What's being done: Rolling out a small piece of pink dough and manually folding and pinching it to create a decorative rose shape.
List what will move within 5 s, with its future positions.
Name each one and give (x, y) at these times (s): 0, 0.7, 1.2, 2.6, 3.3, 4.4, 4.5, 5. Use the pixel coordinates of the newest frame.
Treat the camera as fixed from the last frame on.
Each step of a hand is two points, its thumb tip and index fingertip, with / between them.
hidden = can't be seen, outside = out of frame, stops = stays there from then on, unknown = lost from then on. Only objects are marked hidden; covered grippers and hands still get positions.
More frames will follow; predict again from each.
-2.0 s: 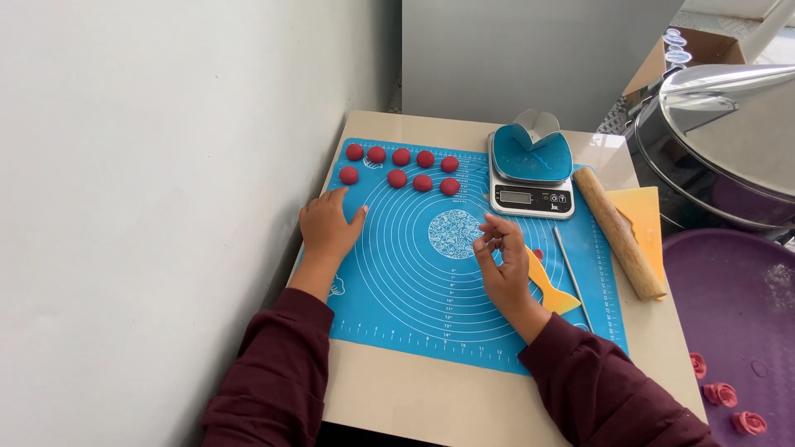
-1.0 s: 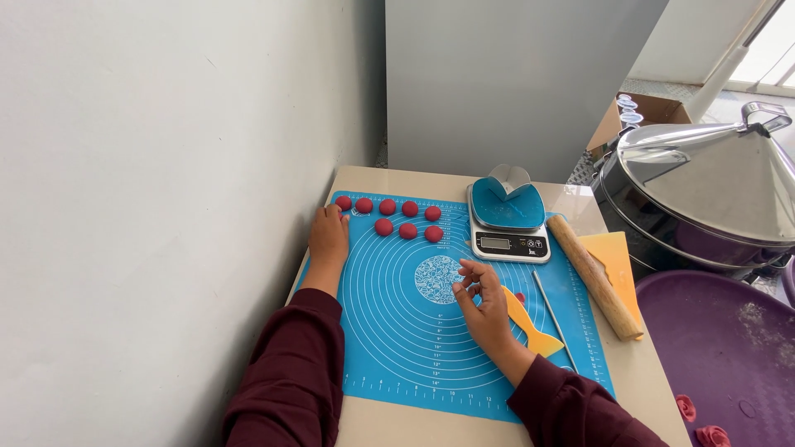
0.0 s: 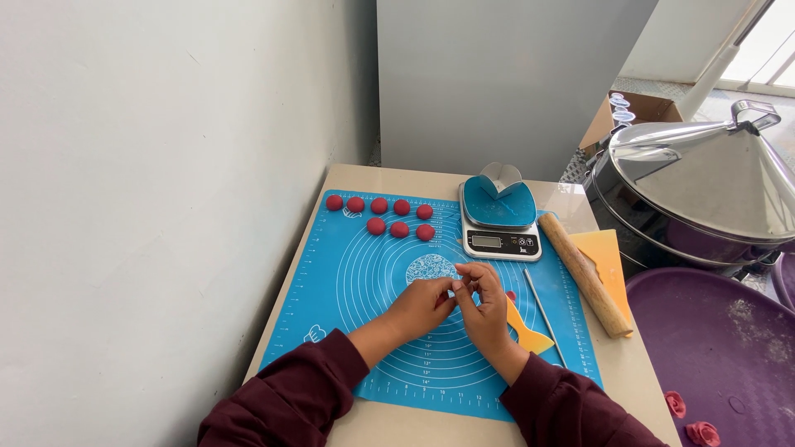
pink dough piece: (385, 247) (448, 294) (449, 304) (451, 307) (451, 306) (453, 313) stops
left hand: (458, 297)/(459, 303) (462, 297)/(465, 285) (467, 310)/(461, 308) (468, 311)/(465, 309) (467, 316)/(466, 303) (466, 324)/(466, 310) (465, 325)/(466, 311) (474, 323)/(474, 308)

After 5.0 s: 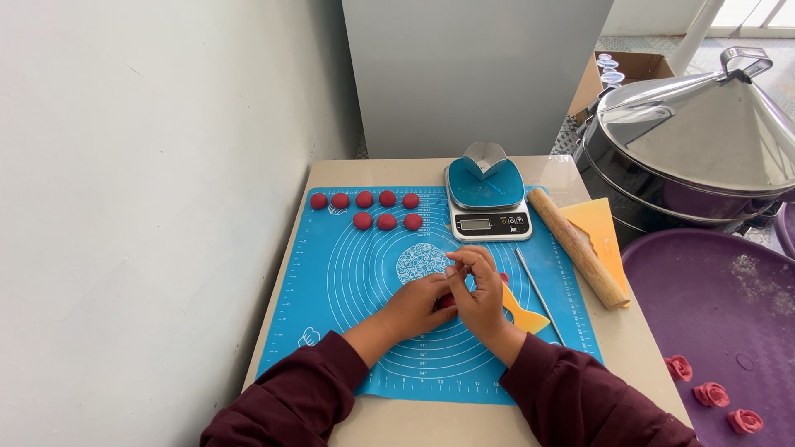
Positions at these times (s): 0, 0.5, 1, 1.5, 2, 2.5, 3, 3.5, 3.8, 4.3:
pink dough piece: (447, 300) (455, 305) (455, 308) (455, 311) stops
wooden rolling pin: (578, 248) (578, 248) (574, 247) (482, 247) (466, 268) stops
left hand: (464, 309)/(464, 294) (450, 315)/(459, 299) (452, 313)/(462, 305) (462, 323)/(461, 302) (458, 328)/(467, 310) stops
right hand: (451, 266)/(445, 258) (543, 247)/(560, 221) (558, 248)/(574, 236) (476, 255)/(471, 239) (455, 279)/(452, 267) stops

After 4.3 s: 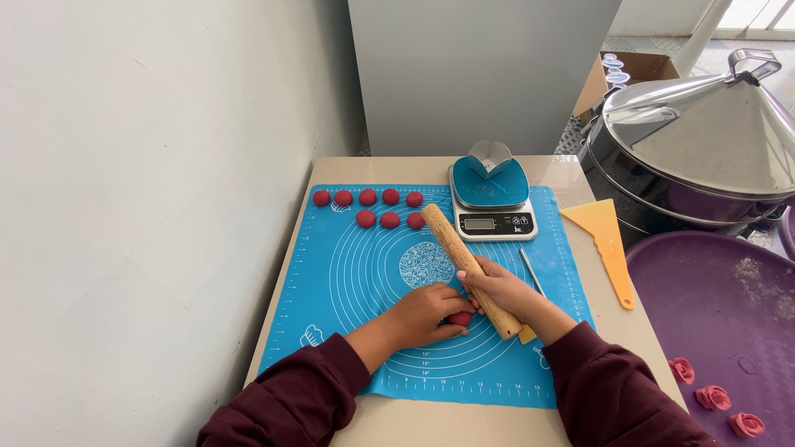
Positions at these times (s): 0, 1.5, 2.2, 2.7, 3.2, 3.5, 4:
left hand: (465, 330)/(471, 312) (468, 331)/(467, 309) (468, 332)/(465, 310) (451, 330)/(454, 301) (452, 327)/(452, 302) (451, 329)/(458, 306) (456, 331)/(465, 306)
right hand: (457, 276)/(454, 273) (458, 273)/(458, 273) (459, 273)/(458, 274) (461, 273)/(458, 273) (460, 273)/(455, 273) (460, 275)/(455, 270) (482, 297)/(470, 265)

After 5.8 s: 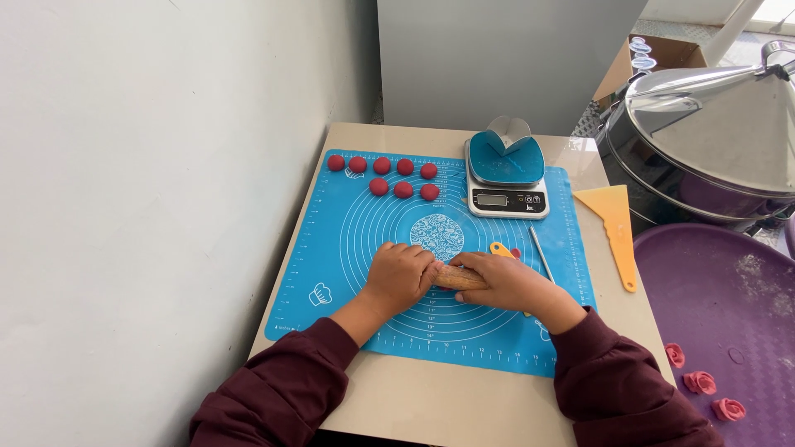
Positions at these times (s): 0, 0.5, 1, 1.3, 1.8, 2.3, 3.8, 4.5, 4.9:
left hand: (440, 262)/(430, 267) (438, 257)/(426, 259) (437, 257)/(424, 261) (436, 256)/(425, 260) (429, 253)/(422, 255) (425, 251)/(418, 250) (426, 280)/(422, 248) (429, 234)/(427, 207) (437, 272)/(441, 256)
right hand: (460, 295)/(450, 268) (455, 290)/(449, 270) (451, 291)/(448, 272) (450, 291)/(448, 273) (432, 283)/(446, 267) (431, 275)/(456, 274) (432, 299)/(442, 269) (436, 239)/(442, 218) (437, 295)/(438, 254)

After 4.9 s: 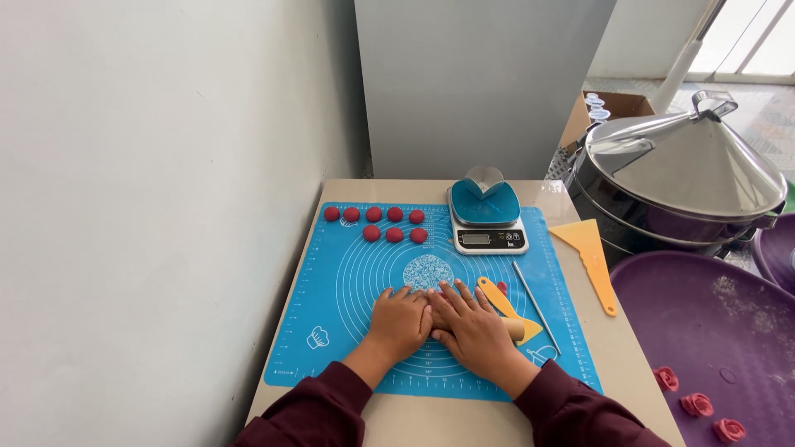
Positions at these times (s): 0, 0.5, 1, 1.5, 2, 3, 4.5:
wooden rolling pin: (450, 323) (452, 321) (481, 293) (480, 293) (480, 292) (478, 294) (434, 317)
left hand: (430, 307)/(432, 293) (435, 312)/(433, 298) (443, 309)/(444, 293) (448, 302)/(446, 301) (423, 306)/(420, 284) (432, 305)/(435, 302) (409, 285)/(411, 267)
right hand: (432, 329)/(430, 291) (451, 334)/(454, 308) (480, 292)/(472, 294) (478, 293)/(469, 297) (479, 292)/(470, 295) (476, 295)/(469, 298) (449, 332)/(441, 308)

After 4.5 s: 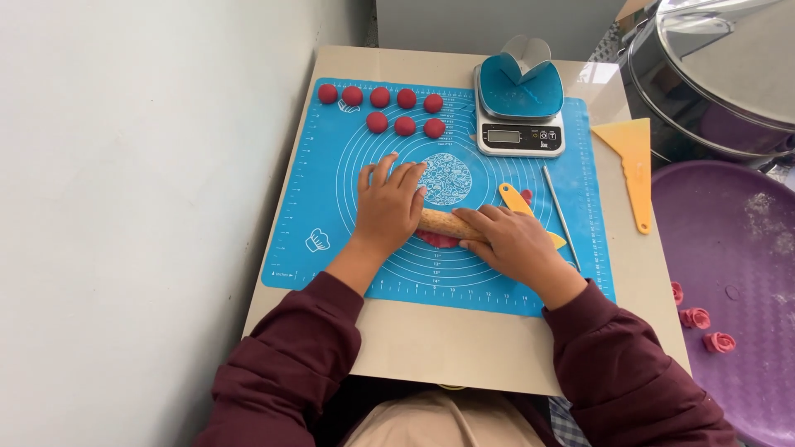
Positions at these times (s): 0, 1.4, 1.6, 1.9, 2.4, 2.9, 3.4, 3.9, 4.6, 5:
wooden rolling pin: (448, 225) (448, 227) (449, 218) (450, 214) (446, 237) (458, 219) (444, 236) (449, 217) (446, 238) (440, 251)
left hand: (422, 187)/(426, 165) (434, 194)/(443, 160) (442, 188)/(445, 148) (443, 178)/(446, 137) (422, 204)/(427, 169) (451, 173)/(443, 129) (422, 198)/(426, 167) (437, 177)/(431, 139) (423, 212)/(420, 177) (412, 238)/(404, 199)
right hand: (463, 241)/(457, 215) (430, 235)/(450, 205) (436, 224)/(456, 188) (439, 216)/(463, 180) (426, 252)/(445, 208) (445, 202)/(472, 171) (417, 249)/(452, 202) (443, 196)/(463, 169) (425, 248)/(446, 197) (416, 274)/(432, 218)

